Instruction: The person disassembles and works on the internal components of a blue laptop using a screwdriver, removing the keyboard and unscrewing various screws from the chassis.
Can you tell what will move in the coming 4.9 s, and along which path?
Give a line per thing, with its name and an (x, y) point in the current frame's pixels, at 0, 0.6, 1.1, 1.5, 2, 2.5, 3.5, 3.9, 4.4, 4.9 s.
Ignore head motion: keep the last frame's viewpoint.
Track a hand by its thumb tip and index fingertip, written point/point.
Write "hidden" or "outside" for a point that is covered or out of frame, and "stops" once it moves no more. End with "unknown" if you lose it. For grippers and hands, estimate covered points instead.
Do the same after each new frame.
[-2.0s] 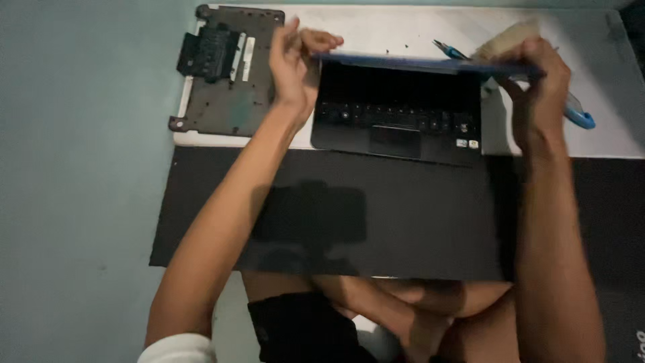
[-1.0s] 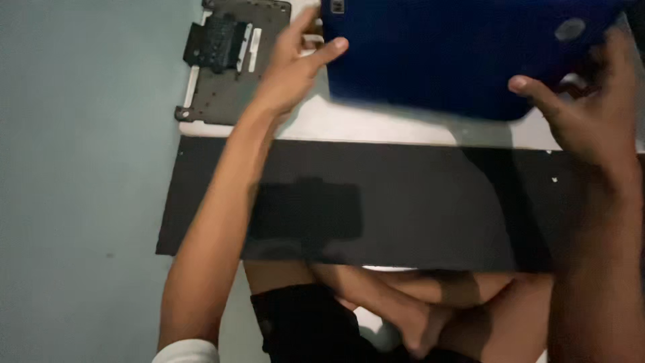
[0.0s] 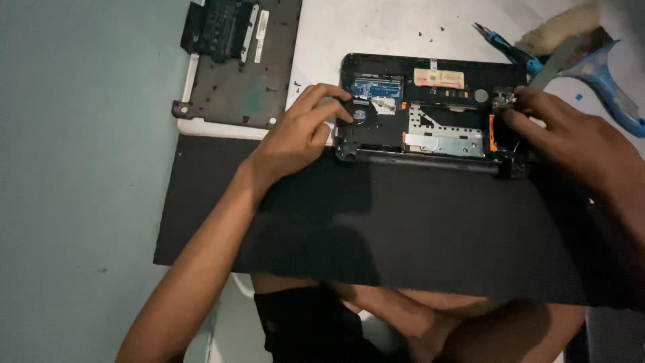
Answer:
blue and black screwdriver: (509, 49) (504, 37) (496, 34) (488, 30) (474, 35) (459, 54) (432, 73) (389, 110) (349, 130) hidden
left hand: (324, 122)/(349, 125) (369, 39)/(375, 44) (332, 16)/(348, 28) (333, 8)/(341, 26) (391, 47)/(397, 40) (378, 29)/(387, 32) (385, 29)/(387, 37) (380, 32)/(380, 46) (385, 33)/(383, 47) (388, 37)/(382, 52)
right hand: (553, 150)/(506, 110) (489, 55)/(514, 44) unknown

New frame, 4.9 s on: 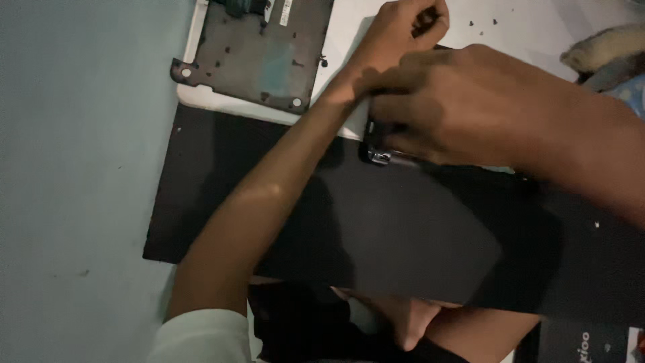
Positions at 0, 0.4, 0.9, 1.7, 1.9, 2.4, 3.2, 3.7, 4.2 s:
blue and black screwdriver: hidden hidden hidden (417, 101) (423, 101) (416, 106) (518, 39) (497, 28) outside
left hand: (450, 18)/(437, 34) (435, 50)/(448, 17) (452, 21)/(418, 39) (444, 28)/(422, 31) (441, 34)/(431, 29) (448, 19)/(427, 32) (444, 14)/(446, 20) outside outside
right hand: (391, 136)/(372, 110) (373, 104)/(405, 83) (402, 113)/(397, 93) (406, 120)/(413, 89) (393, 132)/(401, 79) (411, 133)/(401, 86) (529, 19)/(529, 28) (485, 18)/(499, 14) outside

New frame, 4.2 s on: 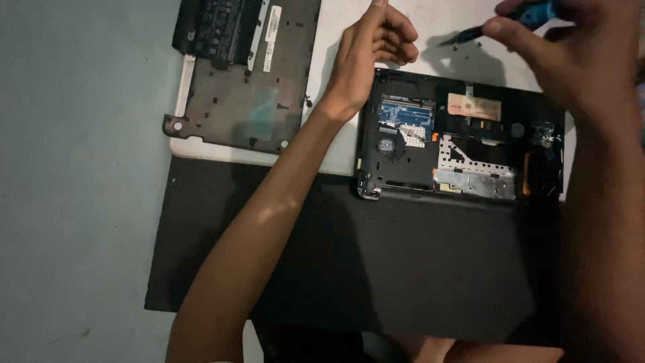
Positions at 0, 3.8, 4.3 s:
blue and black screwdriver: (499, 24) (409, 26) (419, 16)
left hand: (379, 7)/(415, 35) (359, 3)/outside (362, 3)/(394, 7)
right hand: (484, 19)/(504, 14) (405, 51)/(420, 21) (388, 25)/(411, 7)

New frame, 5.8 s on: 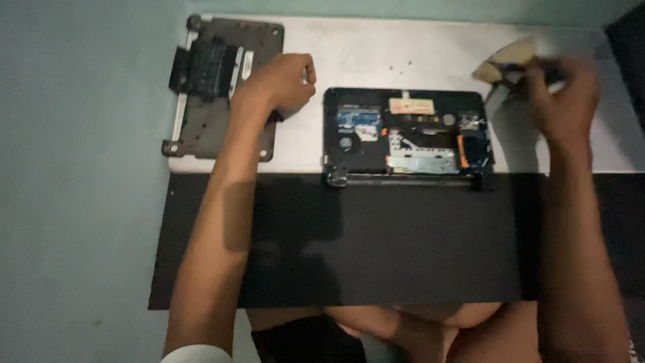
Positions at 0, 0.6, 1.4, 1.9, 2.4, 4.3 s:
blue laptop: (407, 138) (407, 133) (425, 93) (420, 133) (412, 134) (406, 123)
blue and black screwdriver: (529, 71) (510, 120) stops
left hand: (308, 80)/(312, 84) (360, 115)/(322, 117) (343, 111)/(341, 74) (339, 187)/(361, 115) (347, 196)/(363, 117) (389, 161)/(378, 94)
right hand: (527, 68)/(530, 60) (456, 122)/(495, 140) (486, 108)/(516, 76) (488, 161)/(486, 117) (470, 156)/(478, 120) (537, 35)/(572, 12)

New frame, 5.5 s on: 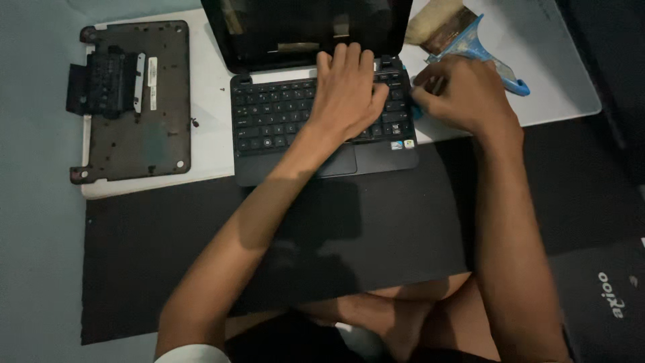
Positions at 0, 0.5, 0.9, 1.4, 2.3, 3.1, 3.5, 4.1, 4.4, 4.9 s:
flat metal pry blade: hidden hidden (414, 72) hidden hidden (381, 64) (403, 67) (409, 65) (423, 60) hidden
left hand: (379, 81)/(367, 70) (379, 80)/(372, 59) (380, 80)/(376, 54) (381, 77)/(377, 51) (378, 73)/(372, 49) (356, 65)/(361, 77) (368, 69)/(371, 72) (405, 76)/(401, 61) (423, 62)/(417, 53) (390, 67)/(391, 58)
right hand: (417, 93)/(418, 90) (453, 90)/(448, 86) (418, 76)/(414, 70) (414, 82)/(412, 67) (421, 66)/(414, 55) (407, 69)/(397, 49) (412, 79)/(414, 60) (406, 80)/(417, 73) (411, 75)/(416, 74) (402, 69)/(407, 70)

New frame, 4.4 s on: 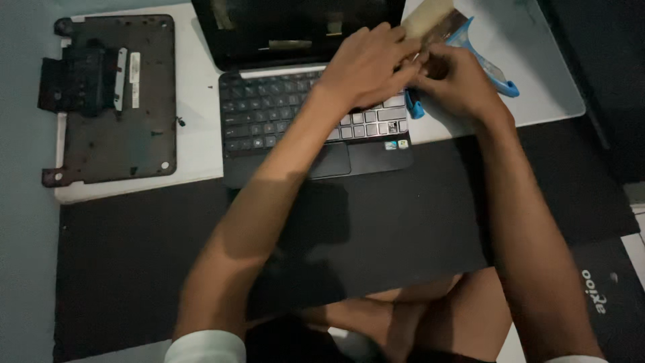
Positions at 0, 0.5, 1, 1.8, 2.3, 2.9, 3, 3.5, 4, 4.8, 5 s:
flat metal pry blade: (418, 61) hidden hidden hidden hidden (438, 77) stops
black laptop keyboard: (314, 109) (316, 103) (317, 98) (329, 79) (321, 92) (315, 97) (313, 97) (313, 105) (324, 90) (324, 81) (321, 79)
left hand: (418, 62)/(412, 54) (386, 67)/(386, 58) (246, 72)/(234, 52) (220, 96)/(212, 90) (249, 97)/(227, 78) (246, 94)/(209, 63) (247, 94)/(220, 68) (239, 107)/(230, 83) (265, 122)/(247, 86) (270, 107)/(261, 71) (271, 104)/(259, 69)
right hand: (406, 76)/(411, 74) (398, 70)/(402, 70) (393, 71)/(397, 70) (424, 52)/(426, 40) (409, 58)/(411, 41) (378, 138)/(369, 129) (377, 137)/(368, 122) (376, 132)/(366, 123) (367, 139)/(357, 123) (350, 124)/(363, 130) (350, 124)/(362, 125)

